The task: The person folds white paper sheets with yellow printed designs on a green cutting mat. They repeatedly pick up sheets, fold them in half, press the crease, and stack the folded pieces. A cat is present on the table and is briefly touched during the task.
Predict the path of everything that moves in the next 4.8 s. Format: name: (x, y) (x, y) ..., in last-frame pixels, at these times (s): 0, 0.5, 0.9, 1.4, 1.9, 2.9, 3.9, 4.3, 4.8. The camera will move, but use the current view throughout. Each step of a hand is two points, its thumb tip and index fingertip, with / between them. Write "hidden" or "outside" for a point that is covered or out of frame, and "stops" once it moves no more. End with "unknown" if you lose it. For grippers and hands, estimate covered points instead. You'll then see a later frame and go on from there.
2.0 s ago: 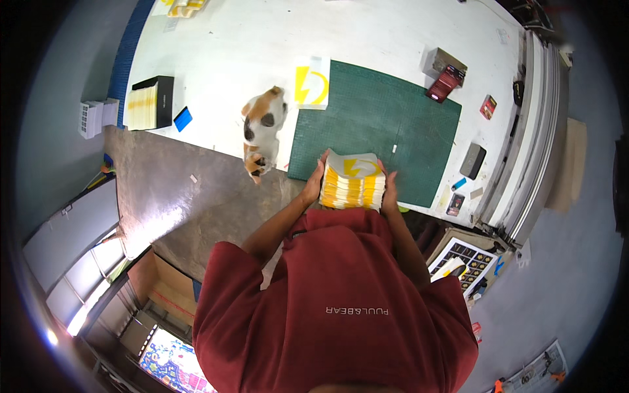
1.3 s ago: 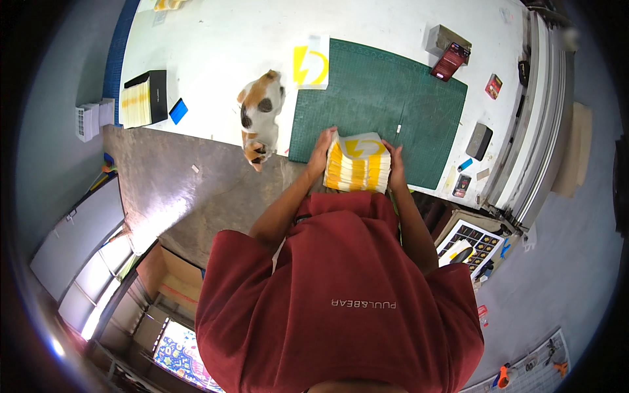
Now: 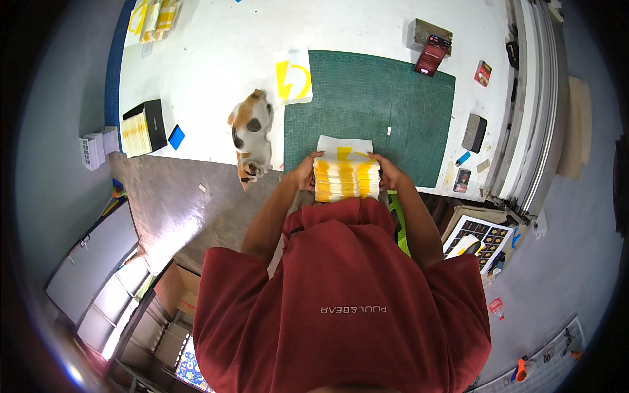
green plastic stool: hidden hidden hidden (386, 189) (386, 189) (386, 189) (362, 189) (339, 194) (337, 192)
left hand: (322, 152)/(331, 167) (330, 135)/(334, 136) (387, 140)/(383, 129) (454, 126)/(442, 121) (409, 104)/(407, 83) (321, 178)/(321, 142) unknown
right hand: (369, 152)/(364, 169) (385, 149)/(376, 153) (408, 179)/(399, 169) (421, 158)/(422, 149) (432, 145)/(426, 138) (426, 173)/(435, 180) (362, 194)/(361, 189) (345, 207)/(354, 211) (334, 174)/(343, 159)

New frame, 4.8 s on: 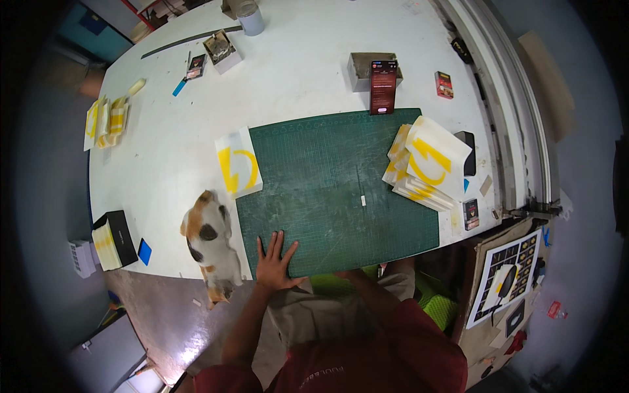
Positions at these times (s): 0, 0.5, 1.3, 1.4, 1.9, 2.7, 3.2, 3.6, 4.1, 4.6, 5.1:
green plastic stool: (336, 283) (336, 268) (337, 242) (339, 243) (373, 245) (357, 252) stops
left hand: (307, 277)/(296, 242) (304, 278)/(294, 241) (310, 271)/(294, 235) (309, 272)/(292, 237) (285, 177)/(255, 162) (328, 258)/(316, 242) (324, 255)/(309, 241) (327, 256)/(313, 242) (330, 260)/(316, 246) (335, 261)/(322, 246) (333, 256)/(323, 240)
right hand: (328, 265)/(332, 245) (331, 258)/(331, 235) (337, 253)/(337, 228) (338, 253)/(339, 227) (345, 249)/(348, 229) (317, 244)/(318, 226) (317, 244)/(320, 226) (320, 242)/(324, 225) (331, 247)/(333, 231) (335, 245)/(337, 229) (328, 247)/(330, 232)

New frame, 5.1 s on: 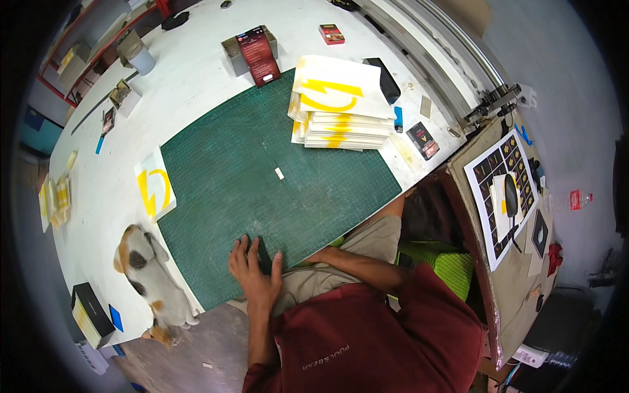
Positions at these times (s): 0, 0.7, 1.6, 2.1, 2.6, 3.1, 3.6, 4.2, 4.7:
white sheet with yellow lightning logo: hidden hidden (329, 84) (311, 127) (391, 70) (320, 122) (269, 208) (265, 228) (276, 231)
left hand: (277, 255)/(256, 240) (295, 246)/(270, 233) (289, 253)/(266, 237) (276, 248)/(263, 231) (232, 236)/(237, 222) (241, 234)/(243, 221) (218, 238)/(239, 218) (221, 239)/(234, 229) (235, 244)/(232, 231)
right hand: (290, 255)/(287, 238) (310, 250)/(305, 235) (366, 125)/(367, 113) (355, 159)/(347, 156) (436, 115)/(442, 114) (365, 146)/(361, 141) (328, 219)/(324, 214) (305, 203)/(303, 195) (315, 204)/(316, 203)

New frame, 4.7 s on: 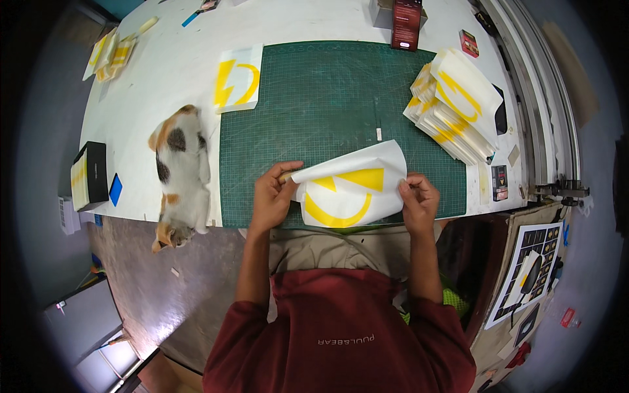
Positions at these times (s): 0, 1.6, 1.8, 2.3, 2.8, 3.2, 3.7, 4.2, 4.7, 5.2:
white sheet with yellow lightning logo: (349, 187) (342, 175) (343, 169) (343, 162) (340, 144) (338, 144) (338, 145) (339, 144) (343, 150) (347, 158)
left hand: (298, 176)/(301, 163) (321, 185)/(326, 184) (316, 168)/(325, 171) (303, 149)/(315, 145) (314, 168)/(286, 134) (350, 201)/(347, 170) (348, 211)/(343, 174) (335, 208)/(327, 172) (358, 212)/(350, 177) unknown
right hand: (401, 182)/(401, 182) (383, 152)/(360, 152) (387, 158)/(366, 156) (388, 156)/(373, 146) (368, 155)/(373, 152) (374, 157)/(384, 148) (363, 201)/(369, 182) (363, 200)/(371, 181) (391, 166)/(408, 146) (406, 115)/(381, 103)

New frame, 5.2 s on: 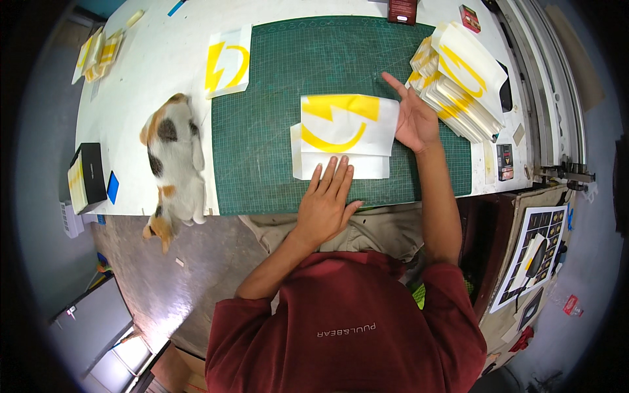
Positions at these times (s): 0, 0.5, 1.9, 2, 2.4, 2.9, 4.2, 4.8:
right hand: (406, 90)/(379, 78) (384, 100)/(379, 88) (339, 138)/(348, 99) (373, 131)/(390, 98) (366, 176)/(367, 136) (370, 167)/(365, 144) (359, 191)/(359, 168) (359, 192)/(359, 170)

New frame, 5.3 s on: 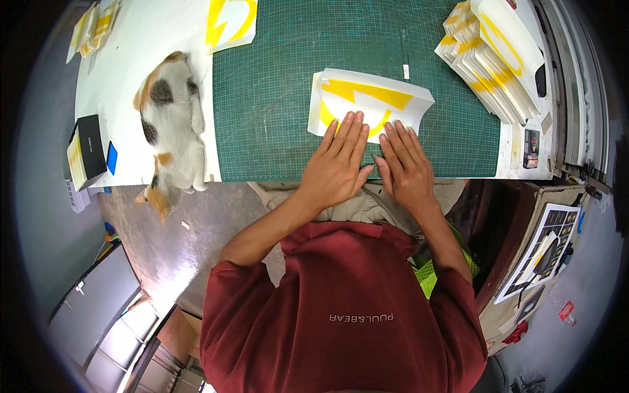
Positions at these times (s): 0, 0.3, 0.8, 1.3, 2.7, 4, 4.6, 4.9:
left hand: (370, 168)/(364, 127) (369, 168)/(363, 125) (351, 161)/(340, 118) (383, 172)/(372, 124) (363, 135)/(343, 83) (372, 139)/(339, 88) (350, 95)/(348, 83) (360, 103)/(366, 89)
right hand: (379, 160)/(381, 135) (379, 159)/(382, 135) (363, 151)/(369, 125) (396, 159)/(412, 133) (344, 134)/(356, 92) (391, 128)/(394, 115) (396, 112)/(392, 104) (381, 154)/(378, 141)

